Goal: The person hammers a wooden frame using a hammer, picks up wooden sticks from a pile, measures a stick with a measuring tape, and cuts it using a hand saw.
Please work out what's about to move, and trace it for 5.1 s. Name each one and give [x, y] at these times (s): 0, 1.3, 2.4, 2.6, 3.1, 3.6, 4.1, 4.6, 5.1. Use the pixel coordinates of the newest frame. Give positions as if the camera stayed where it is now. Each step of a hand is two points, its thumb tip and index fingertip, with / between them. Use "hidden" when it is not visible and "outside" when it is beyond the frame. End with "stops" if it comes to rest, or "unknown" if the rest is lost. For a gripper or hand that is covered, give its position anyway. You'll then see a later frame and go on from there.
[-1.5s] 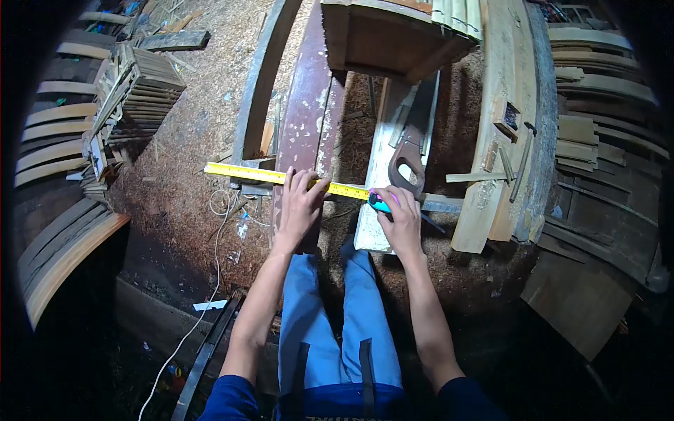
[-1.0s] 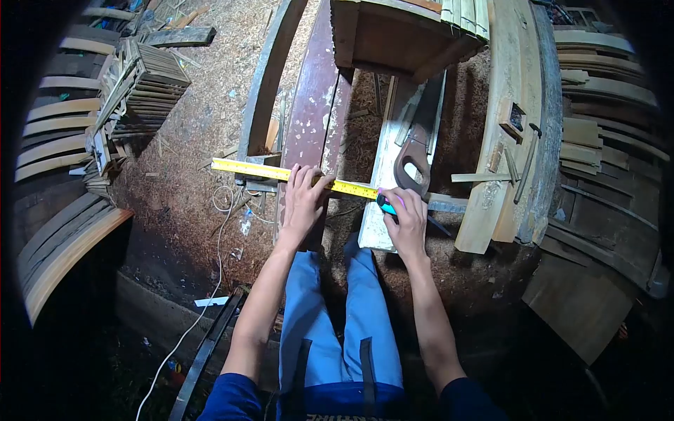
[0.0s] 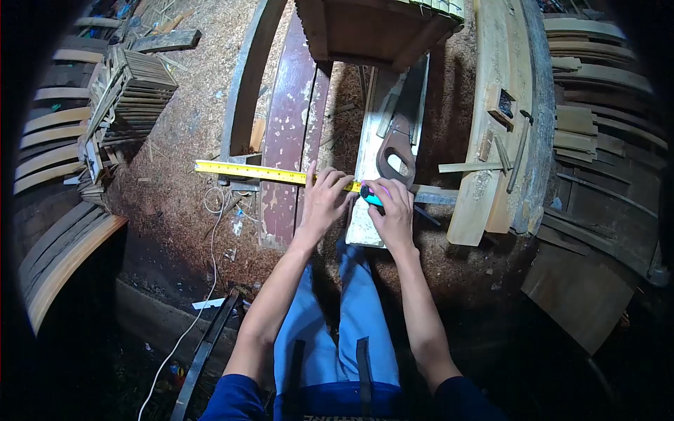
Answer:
pink and teal measuring tape with yellow blade: [369, 195] [410, 241] [497, 188] stops
long pale wooden stick: [284, 179] [298, 200] [426, 185] [415, 187] [342, 187] [273, 174] stops
hand saw with brown handle: [402, 124] [402, 124] [402, 124] [402, 124] [402, 124] [407, 121] [371, 185] [337, 194] [333, 198]
left hand: [354, 196]/[351, 177] [342, 201]/[348, 189] [452, 195]/[456, 182] [445, 196]/[448, 184] [378, 192]/[376, 180] [325, 178]/[324, 170] [331, 175]/[293, 136] [330, 173]/[296, 135] [330, 174]/[307, 140]
right hand: [374, 207]/[369, 182] [406, 249]/[424, 240] [493, 195]/[502, 189] [495, 201]/[502, 193] [449, 183]/[454, 169] [379, 163]/[409, 139] [351, 232]/[374, 213] [331, 247]/[343, 228] [324, 250]/[342, 231]

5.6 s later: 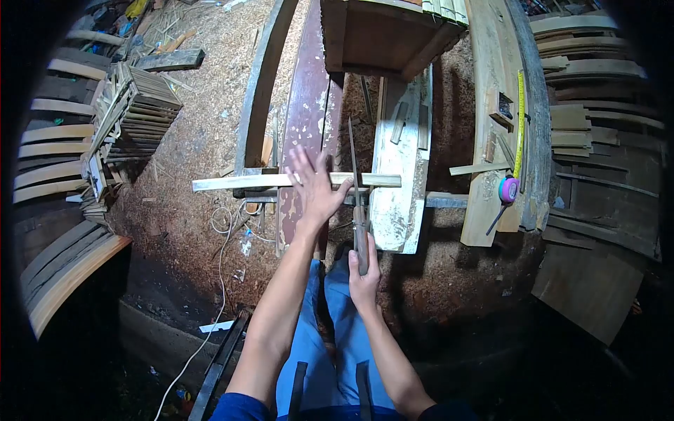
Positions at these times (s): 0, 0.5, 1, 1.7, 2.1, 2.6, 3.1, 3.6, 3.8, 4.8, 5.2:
hand saw with brown handle: [358, 202] [356, 207] [357, 199] [356, 206] [360, 197] [356, 196] [357, 183] [357, 193] [356, 182] [355, 198] [355, 207]
left hand: [353, 181]/[330, 154] [355, 182]/[304, 144] [327, 177]/[301, 144] [335, 144]/[325, 115] unknown
right hand: [351, 253]/[367, 235] [350, 254]/[368, 236] [354, 248]/[368, 231] [348, 253]/[366, 234] [354, 243]/[369, 228] [349, 242]/[365, 227] [350, 225]/[364, 211] [354, 234]/[361, 221] [357, 227]/[366, 210] [353, 247]/[365, 230] [355, 251]/[366, 233]

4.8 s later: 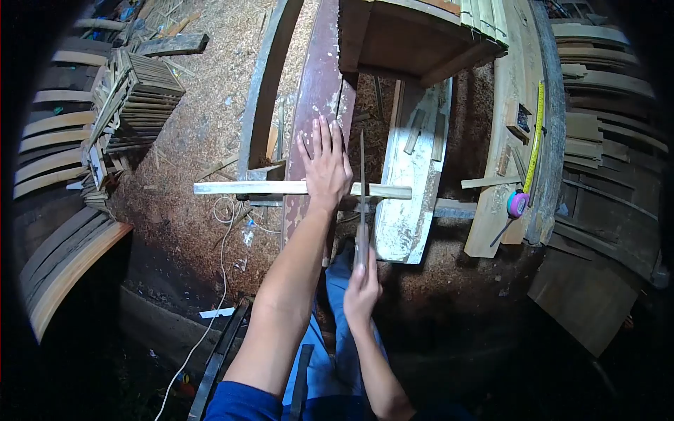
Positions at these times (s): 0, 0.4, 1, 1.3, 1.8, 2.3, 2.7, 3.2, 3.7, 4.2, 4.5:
hand saw with brown handle: [363, 213] [363, 221] [363, 220] [363, 226] [364, 217] [364, 188] [362, 208] [363, 194] [364, 223] [363, 198] [364, 201]
right hand: [360, 264]/[372, 246] [361, 267]/[373, 248] [363, 268]/[371, 249] [362, 261]/[367, 248] [364, 265]/[374, 247] [363, 231]/[374, 211] [360, 252]/[372, 235] [361, 236]/[375, 218] [364, 264]/[374, 246] [361, 240]/[374, 221] [361, 244]/[374, 226]

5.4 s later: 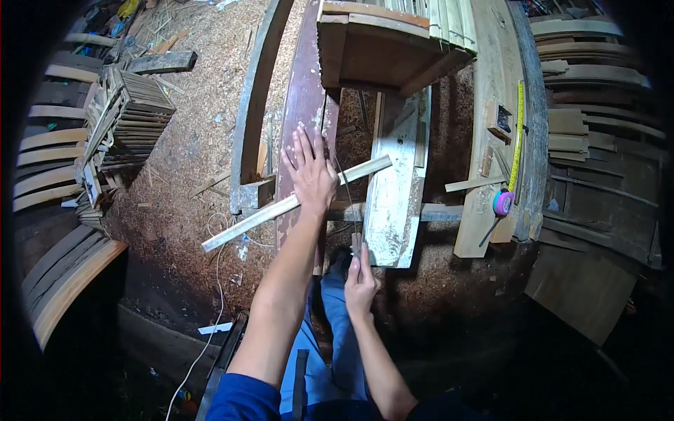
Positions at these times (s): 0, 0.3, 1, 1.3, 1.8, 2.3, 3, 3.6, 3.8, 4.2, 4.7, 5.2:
hand saw with brown handle: [353, 216] [355, 225] [355, 231] [354, 230] [351, 201] [353, 223] [351, 206] [351, 212] [348, 228] [350, 212] [361, 236] [349, 229]
left hand: [326, 160]/[314, 128] [329, 163]/[318, 130] [325, 179]/[317, 146] [321, 174]/[311, 143] stops
right hand: [359, 260]/[370, 243] [360, 269]/[369, 253] [358, 274]/[367, 260] [358, 268]/[366, 249] [354, 237]/[362, 223] [358, 264]/[366, 251] [353, 237]/[362, 224] [346, 254]/[359, 238] [348, 266]/[359, 250] [347, 250]/[357, 234] [355, 276]/[365, 262] [346, 268]/[359, 253]

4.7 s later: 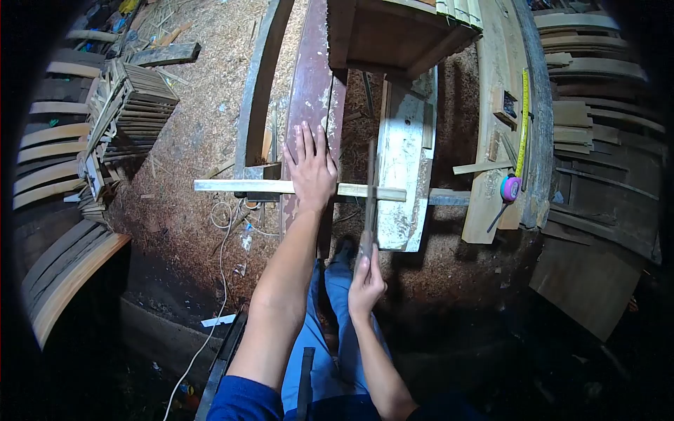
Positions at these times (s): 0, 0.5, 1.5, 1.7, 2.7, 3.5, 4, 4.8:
hand saw with brown handle: [370, 216] [357, 208] [359, 194] [359, 221] [360, 194] [360, 205] [361, 181] [362, 201]
right hand: [364, 258]/[374, 243] [354, 248]/[367, 233] [358, 232]/[369, 217] [356, 257]/[364, 244] [358, 237]/[369, 222] [362, 247]/[369, 233] [363, 222]/[373, 205] [364, 238]/[372, 222]

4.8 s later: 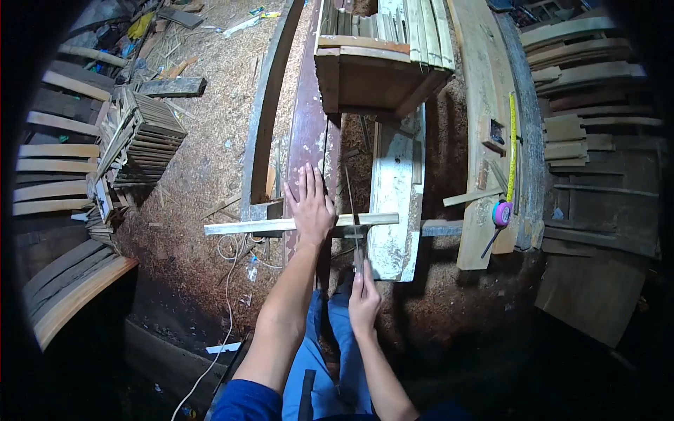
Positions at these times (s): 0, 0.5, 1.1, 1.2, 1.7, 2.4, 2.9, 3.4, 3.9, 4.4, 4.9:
long pale wooden stick: [301, 223] [300, 225] [300, 210] [300, 208] [299, 209] [295, 207] stops
hand saw with brown handle: [356, 237] [354, 224] [354, 210] [354, 209] [354, 217] [352, 239] [351, 244] [354, 251] [358, 241] stops
left hand: [325, 197]/[314, 169] [324, 199]/[315, 169] [331, 197]/[317, 170] [330, 185]/[314, 161] [325, 182]/[315, 155] [329, 174]/[315, 151] [331, 181]/[322, 152] [332, 183]/[326, 153] [330, 178]/[321, 150] [329, 176]/[323, 147] [337, 198]/[345, 162]
right hand: [358, 270]/[366, 255] [352, 259]/[359, 246] [355, 243]/[363, 230] [354, 240]/[363, 227] [354, 256]/[364, 240] [350, 275]/[362, 261] [347, 283]/[358, 271] [352, 289]/[361, 279] [360, 279]/[368, 266] [363, 272]/[370, 258] [359, 265]/[368, 251]

